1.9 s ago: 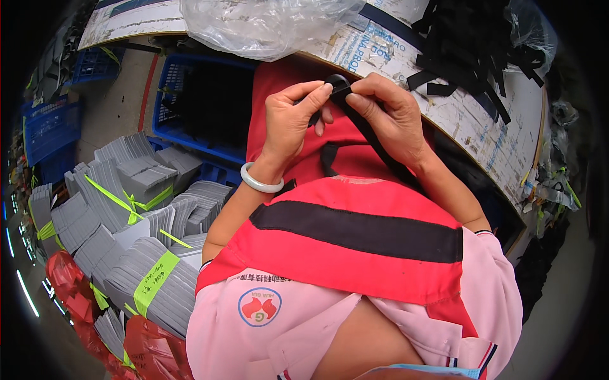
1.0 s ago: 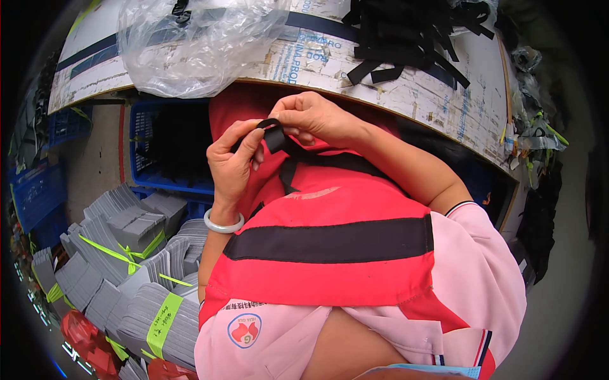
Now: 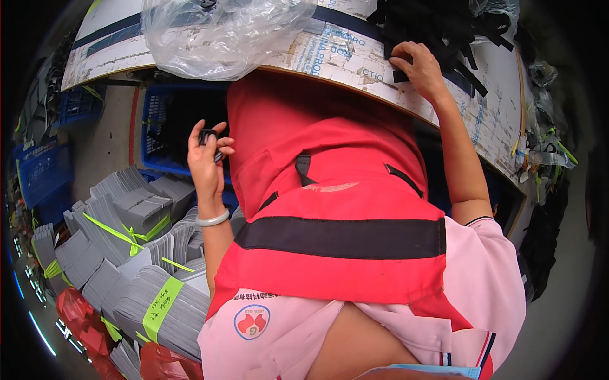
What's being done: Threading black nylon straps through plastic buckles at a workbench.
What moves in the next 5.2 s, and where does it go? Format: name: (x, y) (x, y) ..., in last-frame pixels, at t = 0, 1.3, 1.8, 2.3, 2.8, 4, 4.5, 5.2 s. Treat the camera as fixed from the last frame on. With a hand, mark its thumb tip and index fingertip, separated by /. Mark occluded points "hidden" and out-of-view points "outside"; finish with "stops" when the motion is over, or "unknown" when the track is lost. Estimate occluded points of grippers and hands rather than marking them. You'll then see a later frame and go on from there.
black nylon strap: hidden (305, 114) (308, 124) (304, 111) (303, 110) (270, 106) hidden hidden
black plastic buckle: (207, 138) (281, 105) (288, 103) (294, 100) (297, 97) (218, 112) hidden hidden
black plastic buckle: (219, 157) hidden hidden hidden hidden (218, 147) (183, 171) (275, 113)
left hand: (210, 137)/(204, 122) (284, 113)/(282, 108) (276, 103)/(288, 104) (287, 101)/(289, 97) (292, 105)/(292, 98) (206, 122)/(212, 104) (173, 161)/(173, 152) (278, 118)/(287, 107)
right hand: (395, 62)/(395, 51) (295, 88)/(290, 97) (300, 106)/(297, 102) (306, 108)/(305, 92) (304, 96)/(302, 87) (331, 63)/(324, 54) (341, 68)/(334, 53) (393, 21)/(390, 10)

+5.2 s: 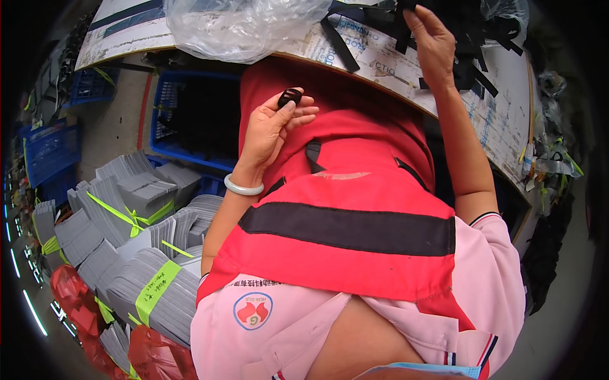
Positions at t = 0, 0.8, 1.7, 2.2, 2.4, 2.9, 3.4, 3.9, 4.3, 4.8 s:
clear plastic bag: (245, 25) (245, 25) (245, 25) (245, 25) (245, 25) (245, 25) outside outside (197, 6) (199, 15)
black nylon strap: (404, 24) (351, 121) (319, 98) (313, 107) (296, 123) hidden hidden hidden hidden hidden
black plastic buckle: (289, 98) (304, 86) (300, 78) (303, 91) (296, 105) hidden hidden hidden hidden hidden
left hand: (292, 103)/(301, 93) (303, 96)/(307, 87) (294, 83)/(299, 78) (297, 99)/(298, 90) (284, 112)/(286, 103) (216, 39)/(223, 26) outside outside outside outside
right hand: (408, 17)/(405, 7) (321, 86)/(321, 100) (320, 87)/(320, 82) (312, 87)/(314, 83) (301, 92)/(304, 104) outside outside outside outside outside

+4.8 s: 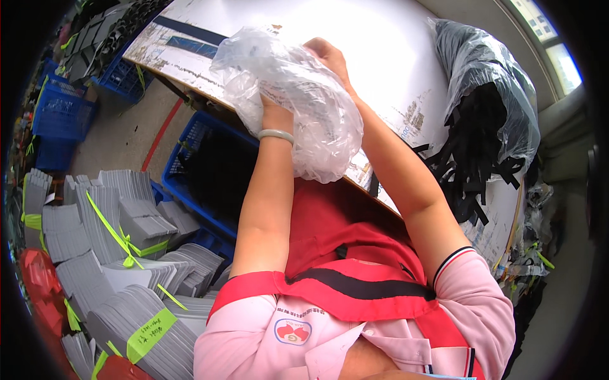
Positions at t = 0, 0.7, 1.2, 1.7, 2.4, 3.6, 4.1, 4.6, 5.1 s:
clear plastic bag: (293, 100) (318, 98) (329, 159) stops
handful of black plastic buckles: hidden (289, 75) (308, 84) (351, 169) (346, 224) (348, 229) (338, 222) (326, 214) (339, 219)
black nylon strap: (374, 185) (374, 185) (374, 185) (374, 185) (374, 185) (374, 185) (384, 181) (383, 242) (376, 253)
black plastic buckle: hidden hidden hidden hidden (368, 205) (359, 226) (351, 206) (343, 195) (356, 198)
left hand: (309, 82)/(297, 60) (271, 59)/(288, 52) (293, 61)/(308, 61) (340, 143)/(350, 144) (344, 194)/(352, 198) (355, 226)/(359, 218) (350, 215)/(347, 208) (341, 205)/(338, 198) (349, 207)/(347, 200)
right hand: (304, 48)/(304, 49) (384, 48)/(383, 44) (340, 109)/(334, 99) (345, 187)/(351, 173) (377, 203)/(366, 205) (362, 217)/(363, 231) (388, 169)/(385, 164) (372, 220)/(370, 213) (370, 201)/(364, 213)

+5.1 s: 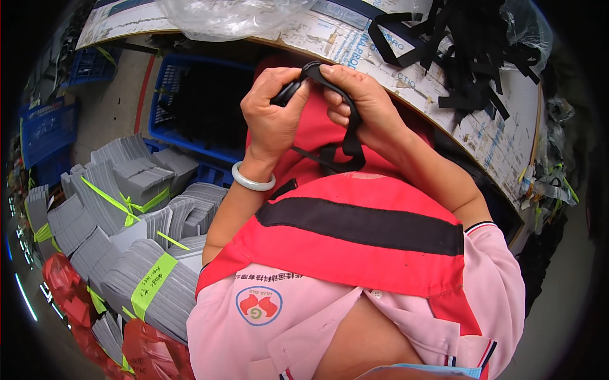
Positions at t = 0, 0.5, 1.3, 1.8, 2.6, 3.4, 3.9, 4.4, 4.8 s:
handful of black plastic buckles: (285, 94) (282, 111) (287, 93) (290, 102) (233, 124) (293, 129) (290, 122) (293, 118) (301, 121)
black nylon strap: (352, 133) (314, 127) (298, 139) (316, 93) hidden hidden hidden hidden hidden
black plastic buckle: (311, 69) (310, 75) (317, 81) (318, 82) hidden hidden hidden hidden hidden
black nylon strap: (384, 47) (384, 47) (384, 47) (384, 47) (384, 47) (384, 47) (385, 49) (341, 119) (340, 114)
black plastic buckle: hidden hidden hidden hidden hidden (318, 102) (311, 93) (319, 88) (309, 86)
left hand: (308, 84)/(302, 75) (300, 85)/(302, 81) (315, 85)/(314, 79) (313, 93)/(311, 83) (255, 116)/(245, 84) (293, 96)/(316, 103) (294, 89)/(309, 95) (301, 85)/(314, 88) (307, 93)/(313, 97)
right hand: (328, 68)/(327, 85) (324, 72)/(314, 74) (329, 94)/(331, 83) (328, 84)/(323, 73) (279, 98)/(274, 94) (326, 99)/(327, 104) (390, 14)/(394, 14) (326, 104)/(326, 90) (323, 79)/(319, 80)

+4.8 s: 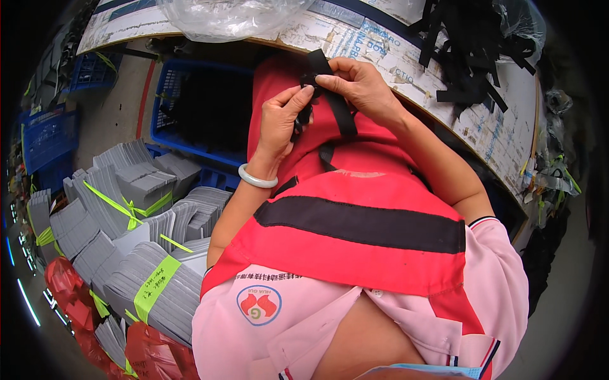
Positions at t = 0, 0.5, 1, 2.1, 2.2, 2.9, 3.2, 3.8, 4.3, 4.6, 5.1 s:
handful of black plastic buckles: (302, 118) (291, 101) (296, 106) (281, 99) (280, 99) (182, 150) (284, 135) (299, 119) (330, 112) (320, 105) (315, 90)
black nylon strap: (340, 109) (349, 118) (350, 116) (319, 105) (318, 105) (212, 120) hidden hidden hidden hidden hidden
black nylon strap: hidden hidden hidden hidden hidden hidden hidden hidden (383, 45) (429, 32) (372, 102)
black plastic buckle: hidden hidden hidden hidden hidden hidden (298, 98) (313, 95) (346, 87) (333, 73) (341, 70)
left hand: (307, 90)/(313, 94) (312, 91)/(312, 89) (311, 92)/(309, 85) (307, 89)/(306, 82) (309, 90)/(307, 82) (181, 127)/(178, 111) (298, 109)/(303, 89) (312, 96)/(315, 104) (341, 87)/(345, 96) (332, 79)/(338, 81) (339, 82)/(338, 72)
right hand: (322, 75)/(318, 77) (325, 83)/(323, 96) (319, 72)/(312, 79) (322, 101)/(334, 110) (322, 98)/(334, 109) (310, 77)/(310, 83) (301, 91)/(303, 99) (425, 106)/(421, 91) (397, 60)/(400, 53) (418, 47)/(423, 36) (363, 75)/(355, 87)

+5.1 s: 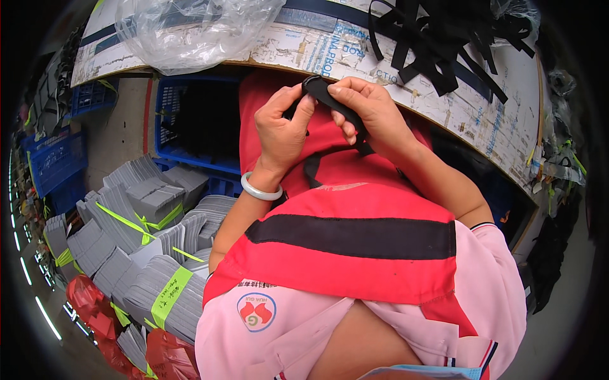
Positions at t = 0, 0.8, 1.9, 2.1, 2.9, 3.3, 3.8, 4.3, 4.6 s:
handful of black plastic buckles: (290, 109) (300, 128) (284, 115) (281, 118) (239, 147) (282, 139) (286, 154) (282, 139) (265, 123)
black nylon strap: (348, 114) (320, 96) (318, 108) (314, 109) hidden hidden hidden hidden hidden
black plastic buckle: (312, 85) (308, 100) (312, 90) (307, 93) hidden hidden hidden hidden hidden
black nylon strap: hidden hidden hidden hidden hidden hidden hidden (292, 113) (344, 145)
black plastic buckle: hidden hidden hidden hidden hidden (288, 124) (300, 124) (286, 97) (284, 98)
left hand: (313, 97)/(311, 87) (305, 94)/(317, 96) (303, 96)/(303, 88) (299, 99)/(301, 91) (223, 121)/(239, 115) (276, 107)/(293, 107) (293, 120)/(306, 132) (289, 108)/(294, 105) (284, 111)/(285, 103)
right hand: (335, 89)/(329, 101) (325, 95)/(318, 87) (319, 99)/(320, 84) (316, 98)/(315, 85) (272, 140)/(268, 128) (295, 130)/(302, 124) (344, 84)/(330, 81) (301, 110)/(300, 101) (302, 107)/(306, 119)

